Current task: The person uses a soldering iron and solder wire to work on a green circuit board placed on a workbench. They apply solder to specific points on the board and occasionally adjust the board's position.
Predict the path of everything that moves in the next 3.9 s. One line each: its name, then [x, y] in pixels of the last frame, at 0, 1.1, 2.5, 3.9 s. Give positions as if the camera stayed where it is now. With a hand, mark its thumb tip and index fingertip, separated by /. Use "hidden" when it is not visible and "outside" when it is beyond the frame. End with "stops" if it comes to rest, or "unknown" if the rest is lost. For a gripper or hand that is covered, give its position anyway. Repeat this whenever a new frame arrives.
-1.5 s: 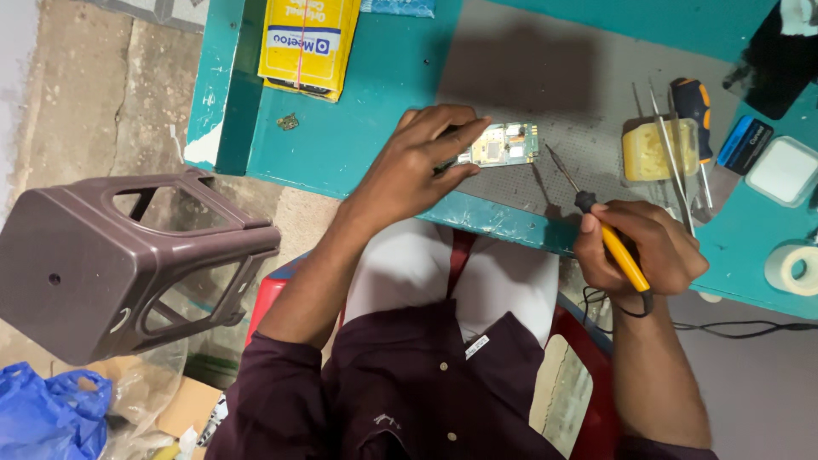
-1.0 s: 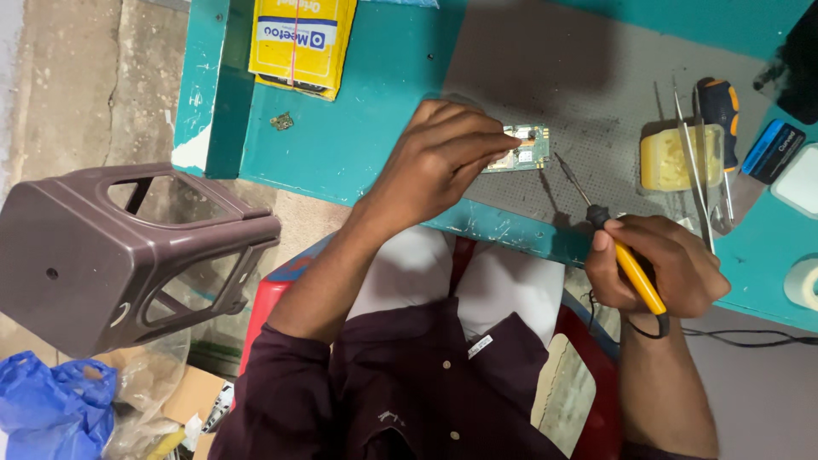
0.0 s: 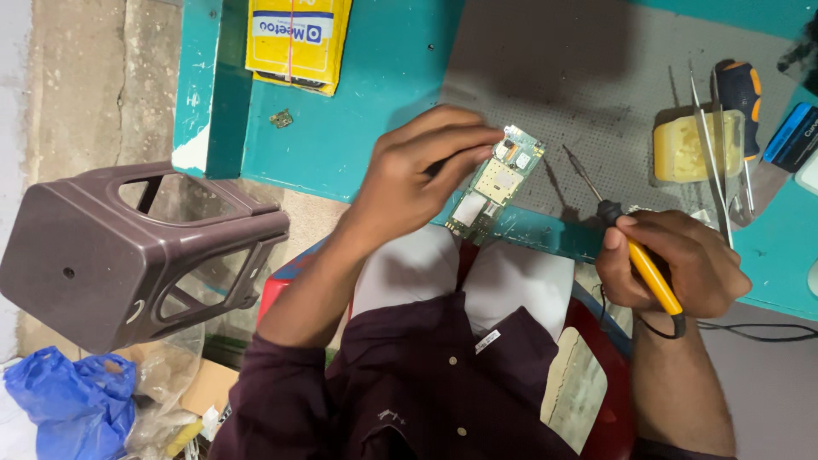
green circuit board: [496, 184] [491, 186] [485, 201] [508, 123]
left hand: [488, 153]/[498, 129] [475, 158]/[486, 143] [437, 263]/[443, 254] [489, 149]/[494, 135]

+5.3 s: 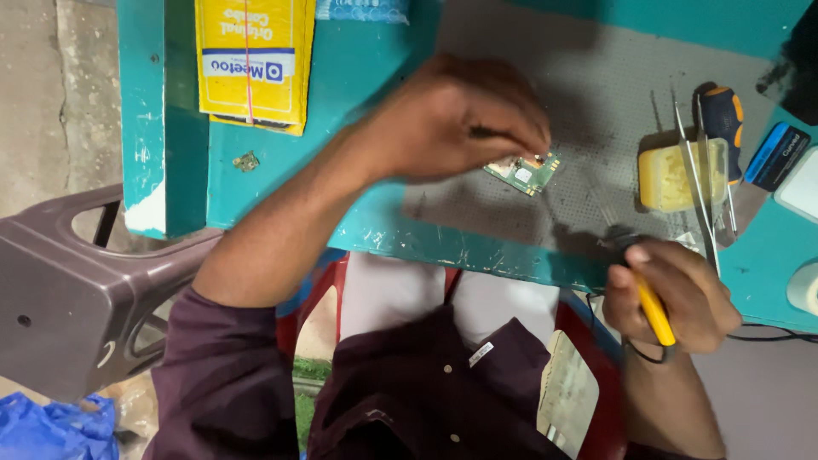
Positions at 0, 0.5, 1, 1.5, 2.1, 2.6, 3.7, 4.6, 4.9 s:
yellow-handled soldering iron: [634, 266] [687, 249] [670, 241] [677, 245] [674, 238] [669, 238] [658, 237] stops
left hand: [526, 164]/[535, 150] [576, 245]/[590, 235] [580, 246]/[593, 237] [582, 244]/[601, 234] [578, 250]/[594, 243] [580, 241]/[602, 230] [587, 247]/[604, 232] [582, 235]/[600, 220] [584, 244]/[603, 226]
right hand: [626, 263]/[644, 249] [612, 257]/[632, 238] [601, 243]/[618, 239] [607, 247]/[623, 244] [617, 240]/[623, 236] [612, 247]/[623, 236] [604, 243]/[615, 240] [600, 237]/[613, 231] [599, 238]/[607, 235]

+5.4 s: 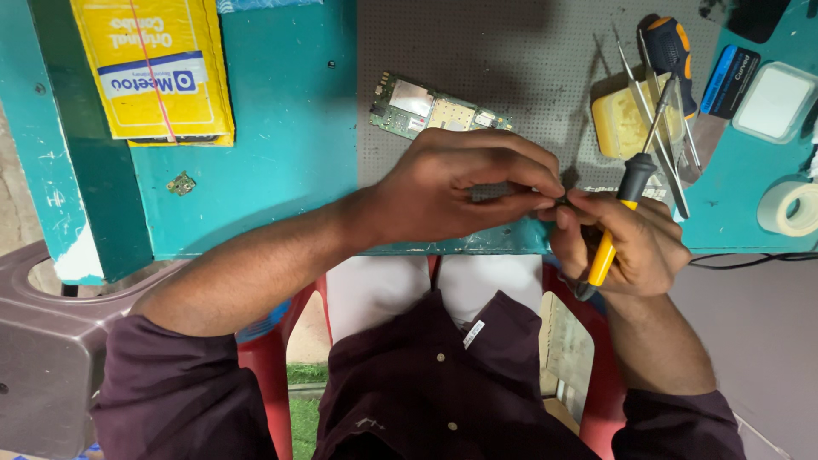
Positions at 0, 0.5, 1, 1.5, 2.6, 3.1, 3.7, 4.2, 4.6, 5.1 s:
yellow-handled soldering iron: [630, 192] [626, 188] [626, 189] [618, 190] [613, 182] [613, 178] [629, 170] [620, 182] [625, 179] [629, 186]
tiny metal component with wire leads: [562, 201] [554, 196] [546, 191] [538, 187] [531, 189] [528, 187] [522, 184] [531, 188] [532, 184] hidden
left hand: [545, 212]/[557, 190] [548, 218]/[560, 198] [544, 215]/[555, 193] [540, 204]/[565, 118] [540, 209]/[567, 110] [546, 217]/[583, 133] [540, 207]/[571, 164] [545, 218]/[575, 168] [545, 208]/[578, 168] [540, 193]/[565, 159]
right hand: [569, 202]/[582, 191] [566, 203]/[575, 203] [566, 208]/[572, 204] [556, 195]/[566, 185] [554, 196]/[562, 189] [553, 200]/[571, 199] [574, 194]/[583, 193] [560, 198]/[571, 190] stops

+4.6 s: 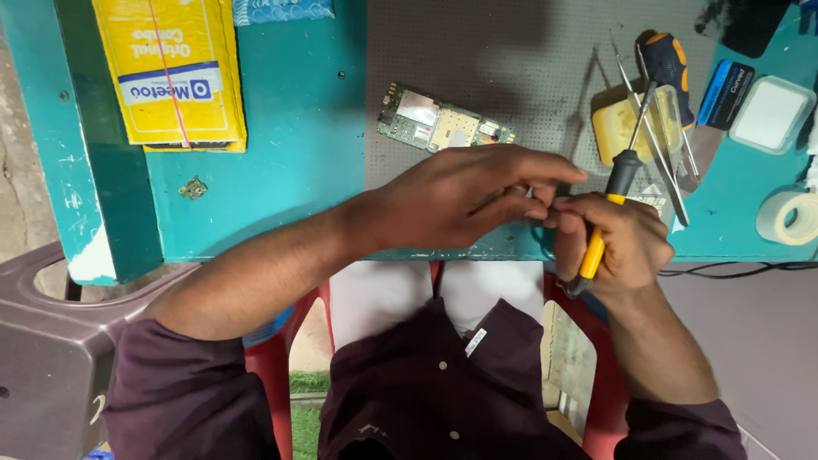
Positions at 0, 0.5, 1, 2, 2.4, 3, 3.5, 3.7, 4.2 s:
yellow-handled soldering iron: [617, 188] [621, 194] [617, 197] [632, 190] [667, 174] [641, 192] [610, 207] [623, 208] [619, 209]
tiny metal component with wire leads: [529, 193] hidden hidden [559, 203] [588, 186] [566, 197] [554, 216] [559, 223] [543, 238]
left hand: [541, 215]/[571, 178] [536, 201]/[559, 169] [535, 203]/[547, 183] [547, 213]/[561, 185] [463, 287]/[489, 269] [274, 300]/[272, 265] [410, 318]/[433, 287] [486, 281]/[512, 232] [538, 270]/[559, 229]
right hand: [564, 207]/[574, 204] [555, 209]/[571, 200] [550, 214]/[569, 211] [570, 206]/[584, 207] [594, 195]/[608, 193] [576, 207]/[591, 200] [554, 225]/[566, 222] [556, 227]/[576, 225] [554, 234]/[576, 230]

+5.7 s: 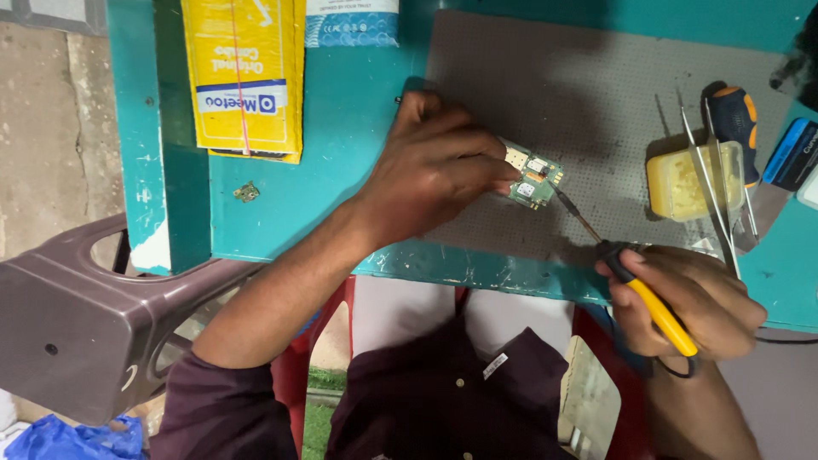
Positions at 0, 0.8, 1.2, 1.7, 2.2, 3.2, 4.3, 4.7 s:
green circuit board: [518, 169] [526, 179] stops
yellow-handled soldering iron: [626, 273] [597, 268] stops
left hand: [508, 191]/[510, 180] [491, 186]/[497, 188] [495, 188]/[499, 187] [494, 189]/[494, 189] [495, 192]/[491, 194] [494, 195]/[488, 196] [490, 199]/[482, 198] [493, 196]/[488, 191]
right hand: [622, 276]/[636, 254] [595, 260]/[603, 247] [590, 261]/[603, 248] stops

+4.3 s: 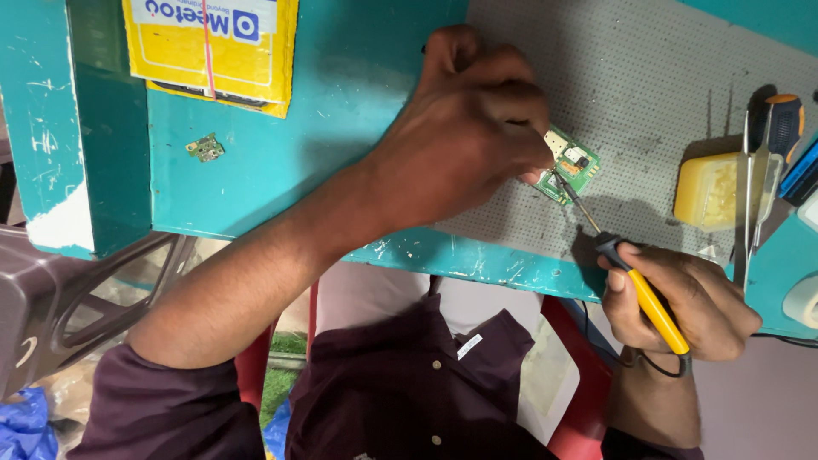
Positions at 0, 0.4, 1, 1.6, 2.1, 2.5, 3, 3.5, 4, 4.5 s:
yellow-handled soldering iron: [625, 263] [624, 263] [627, 263] [627, 263] [628, 262] [628, 261] [631, 262] [630, 262] [648, 260] [724, 292]
right hand: [617, 256]/[636, 241] [615, 257]/[635, 242] [616, 256]/[637, 241] [616, 257]/[637, 241] [616, 258]/[637, 242] [617, 256]/[637, 241] [616, 256]/[639, 242] [616, 257]/[639, 241] [631, 263]/[655, 245] [696, 291]/[731, 268]

